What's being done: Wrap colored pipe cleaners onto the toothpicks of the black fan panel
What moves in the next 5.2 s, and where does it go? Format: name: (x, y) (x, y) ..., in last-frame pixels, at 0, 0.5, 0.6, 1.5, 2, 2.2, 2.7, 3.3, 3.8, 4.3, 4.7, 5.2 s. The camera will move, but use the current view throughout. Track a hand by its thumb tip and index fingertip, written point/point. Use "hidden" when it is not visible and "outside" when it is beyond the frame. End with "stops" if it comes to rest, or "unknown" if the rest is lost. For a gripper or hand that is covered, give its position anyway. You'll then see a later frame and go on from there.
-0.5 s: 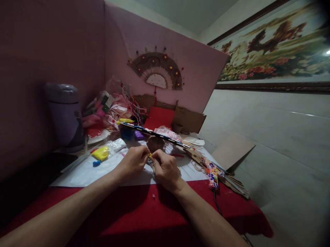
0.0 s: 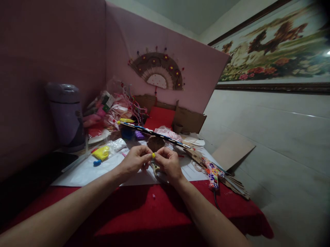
left hand: (157, 155)/(153, 158) (157, 156)/(158, 153) (157, 156)/(157, 154) (150, 156)/(152, 158) (155, 156)/(152, 158) (155, 153)/(153, 155) (154, 153)/(151, 155) (155, 154)/(152, 155) (157, 152)/(156, 152) (157, 153)/(153, 154) stops
right hand: (154, 153)/(158, 158) (156, 155)/(159, 156) (155, 155)/(158, 157) (151, 160)/(153, 165) (155, 154)/(155, 159) (156, 152)/(156, 157) (154, 156)/(153, 160) (152, 154)/(156, 159) (154, 157)/(157, 158) (153, 154)/(156, 158) (154, 155)/(153, 160) (153, 156)/(152, 162)

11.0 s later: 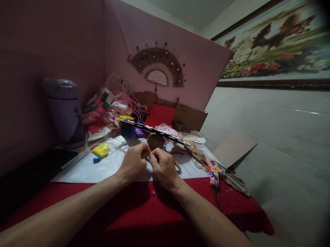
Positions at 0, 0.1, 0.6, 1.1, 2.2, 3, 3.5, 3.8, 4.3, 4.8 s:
left hand: (145, 155)/(148, 156) (146, 155)/(150, 156) (153, 151)/(152, 153) (152, 150)/(151, 152) (155, 150)/(151, 153) (155, 155)/(151, 155) (155, 153)/(150, 155) (155, 150)/(151, 153) stops
right hand: (152, 155)/(151, 160) (152, 154)/(152, 160) (153, 152)/(152, 157) (154, 150)/(151, 157) (152, 147)/(155, 154) (154, 147)/(156, 154) (155, 147)/(156, 154) (154, 148)/(156, 154) (152, 149)/(155, 155) (151, 149)/(150, 152)

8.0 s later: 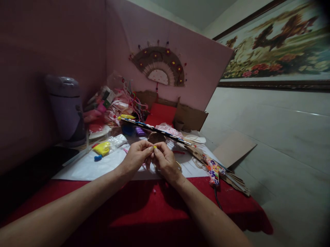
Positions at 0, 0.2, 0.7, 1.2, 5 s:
left hand: (157, 147)/(154, 149) (158, 147)/(154, 150) (157, 148)/(153, 151) (156, 147)/(153, 149) (136, 135)/(135, 137)
right hand: (154, 148)/(152, 150) (155, 148)/(152, 150) (154, 148)/(152, 151) (155, 145)/(153, 149) (132, 158)/(131, 155)

